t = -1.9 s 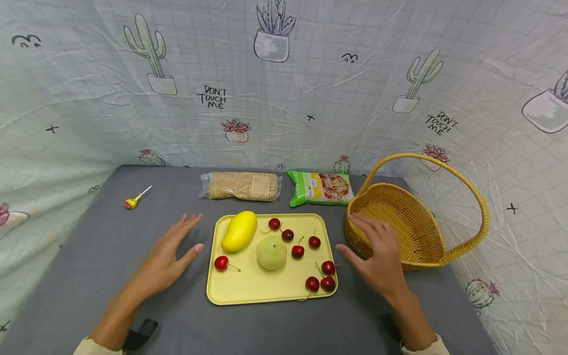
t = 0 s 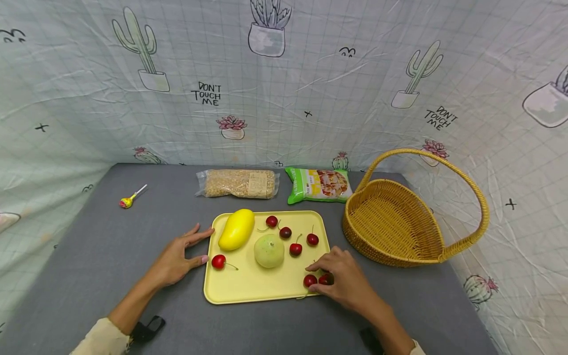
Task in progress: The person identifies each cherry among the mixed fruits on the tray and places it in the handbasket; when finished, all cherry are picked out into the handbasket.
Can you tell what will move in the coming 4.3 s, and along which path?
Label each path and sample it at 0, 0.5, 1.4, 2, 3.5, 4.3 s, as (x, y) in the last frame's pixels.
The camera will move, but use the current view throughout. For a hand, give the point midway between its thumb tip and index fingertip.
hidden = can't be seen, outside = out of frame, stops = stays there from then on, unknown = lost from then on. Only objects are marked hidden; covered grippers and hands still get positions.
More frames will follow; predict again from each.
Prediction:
red cherry: (310, 281) (307, 280) (311, 266) (325, 250) (354, 224) (370, 211)
right hand: (306, 282) (305, 284) (307, 269) (323, 254) (354, 227) (370, 212)

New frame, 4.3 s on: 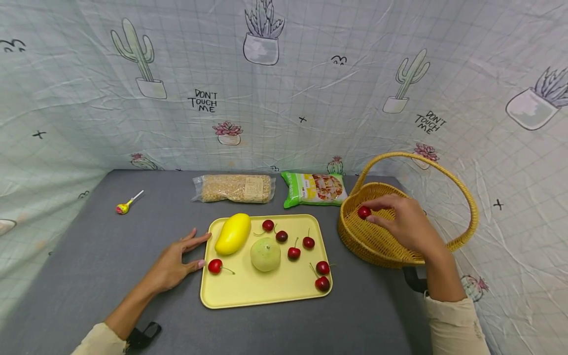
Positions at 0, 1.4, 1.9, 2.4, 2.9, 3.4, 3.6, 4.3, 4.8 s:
red cherry: (364, 212) (369, 202) (368, 206) (365, 211) (363, 214) stops
right hand: (364, 213) (367, 202) (367, 206) (364, 212) (362, 215) (363, 213) (363, 211) (351, 211) (330, 217)

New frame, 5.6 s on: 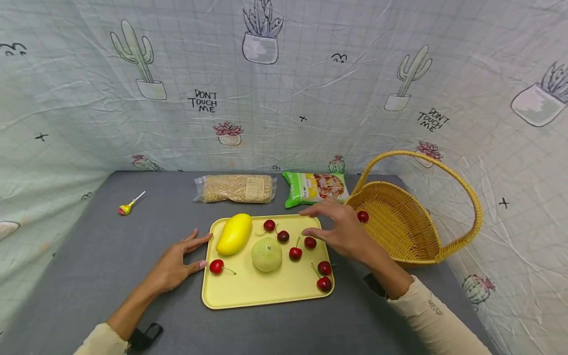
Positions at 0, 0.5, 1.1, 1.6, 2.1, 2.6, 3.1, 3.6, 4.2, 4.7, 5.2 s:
red cherry: (217, 266) (217, 266) (217, 266) (217, 266) (217, 266) (217, 266) (215, 268) (215, 274) (217, 280) (227, 275) (240, 268)
right hand: (299, 225) (274, 239) (242, 259) (222, 274) (210, 279) (211, 274) (210, 271) (212, 277) (213, 283) (224, 280) (237, 272)

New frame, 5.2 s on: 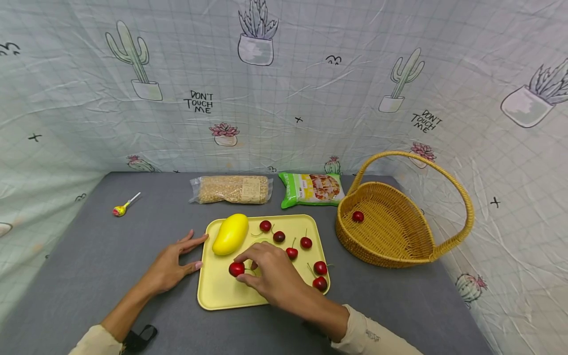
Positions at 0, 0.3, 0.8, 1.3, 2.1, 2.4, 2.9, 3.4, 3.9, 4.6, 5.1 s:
red cherry: (236, 268) (245, 261) (262, 250) (274, 241) (300, 228) (311, 224) (329, 216) (345, 208) (358, 204) (368, 201) (371, 201)
right hand: (233, 272) (243, 265) (259, 253) (271, 245) (300, 232) (311, 228) (328, 220) (344, 211) (358, 207) (367, 203) (370, 203)

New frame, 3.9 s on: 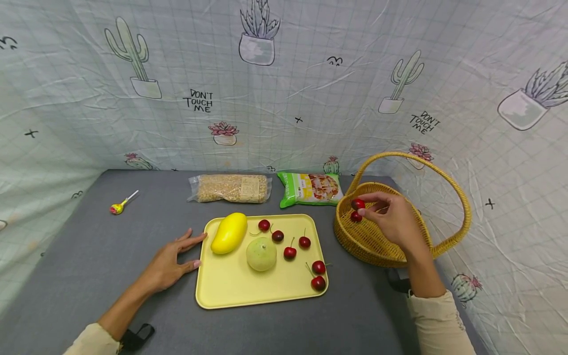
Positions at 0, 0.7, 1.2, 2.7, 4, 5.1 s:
red cherry: (358, 204) (367, 202) (370, 202) (365, 211) stops
right hand: (357, 207) (366, 203) (369, 203) (365, 212) (360, 210) (343, 220)

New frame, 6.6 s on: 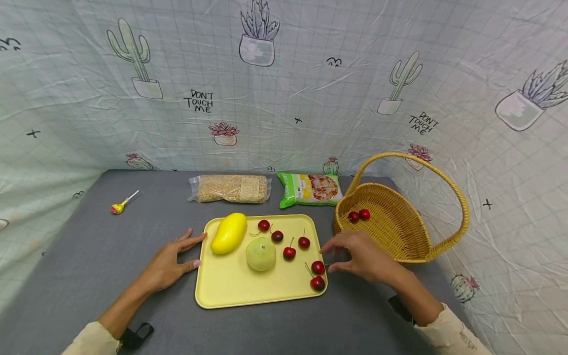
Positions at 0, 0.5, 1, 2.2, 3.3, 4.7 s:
dark red cherry: (318, 283) (318, 283) (318, 283) (315, 283) (319, 262) (343, 238)
right hand: (323, 264) (317, 278) (316, 286) (313, 290) (315, 268) (341, 241)

